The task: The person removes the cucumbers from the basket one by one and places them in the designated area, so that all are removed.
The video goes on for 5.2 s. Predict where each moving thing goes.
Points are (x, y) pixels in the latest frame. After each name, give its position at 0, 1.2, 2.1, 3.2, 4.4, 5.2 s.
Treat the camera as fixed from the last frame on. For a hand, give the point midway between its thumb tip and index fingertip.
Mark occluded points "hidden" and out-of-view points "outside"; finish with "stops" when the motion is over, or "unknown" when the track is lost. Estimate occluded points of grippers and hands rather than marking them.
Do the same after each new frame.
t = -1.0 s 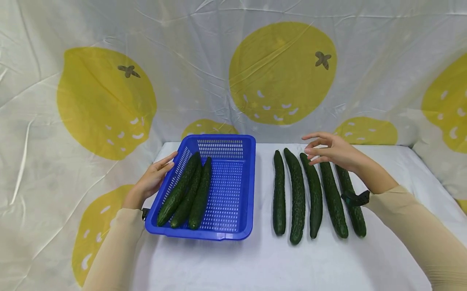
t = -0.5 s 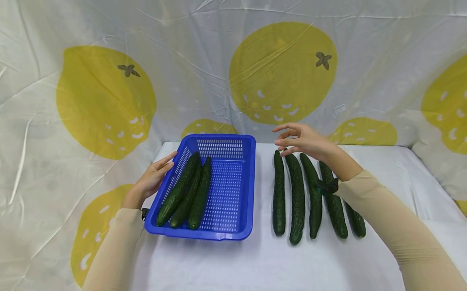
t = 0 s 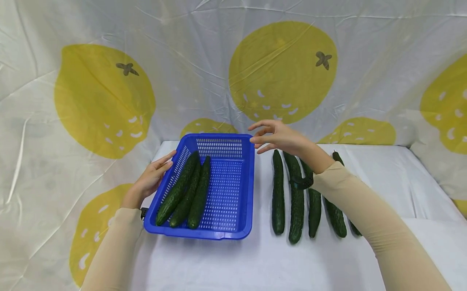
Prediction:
long dark green cucumber: (200, 193) (200, 193) (200, 193) (200, 194) (212, 183) (228, 178)
right hand: (245, 135) (202, 160) (196, 175) (194, 181) (204, 165) (219, 158)

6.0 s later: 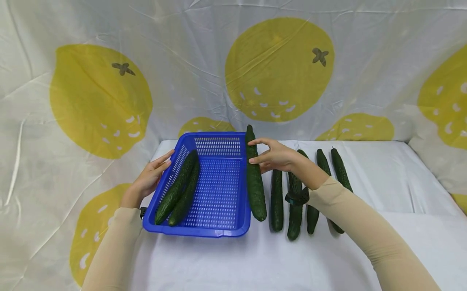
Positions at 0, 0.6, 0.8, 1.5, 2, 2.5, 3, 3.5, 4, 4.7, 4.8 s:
long dark green cucumber: (254, 173) (274, 176) (279, 178) (297, 181) (314, 181) (329, 183) (345, 183) (358, 188) (364, 191) stops
right hand: (245, 152) (263, 154) (268, 157) (288, 160) (304, 160) (320, 163) (337, 163) (349, 167) (355, 170) (352, 171) (351, 172)

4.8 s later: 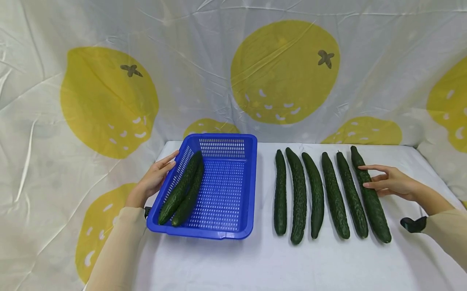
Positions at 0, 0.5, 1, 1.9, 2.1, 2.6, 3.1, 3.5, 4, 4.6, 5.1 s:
right hand: (358, 175) (357, 176) (355, 176) (353, 160) (343, 157) (316, 152) (294, 149) (283, 148) (261, 146) (230, 154) (210, 155)

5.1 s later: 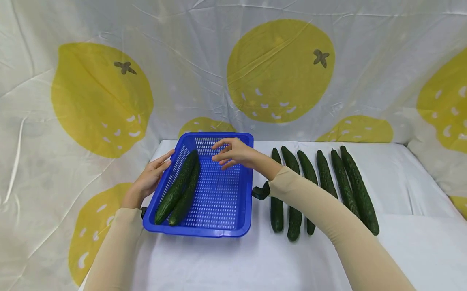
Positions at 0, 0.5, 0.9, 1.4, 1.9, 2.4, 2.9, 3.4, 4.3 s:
right hand: (207, 154) (193, 155) (188, 157) (180, 163) (175, 168) (173, 169) (175, 169) (176, 169) (176, 165)

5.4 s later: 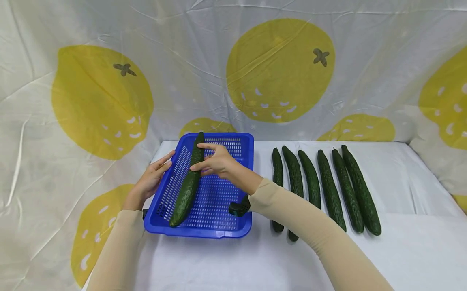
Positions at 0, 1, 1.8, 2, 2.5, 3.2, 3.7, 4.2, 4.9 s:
thick dark green cucumber: (192, 178) (223, 178) (254, 177) (260, 177) (274, 179) (293, 181) (310, 184) (331, 188) (354, 189)
right hand: (189, 157) (219, 153) (250, 153) (256, 153) (269, 156) (286, 158) (303, 161) (322, 166) (348, 167)

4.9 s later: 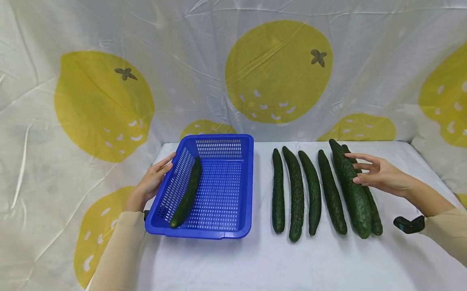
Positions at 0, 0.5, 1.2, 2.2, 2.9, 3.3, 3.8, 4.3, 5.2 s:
thick dark green cucumber: (353, 188) (371, 188) (384, 188) stops
right hand: (347, 167) (365, 168) (377, 168) (373, 172) (380, 167) (377, 157) (344, 148) (311, 148) (260, 148)

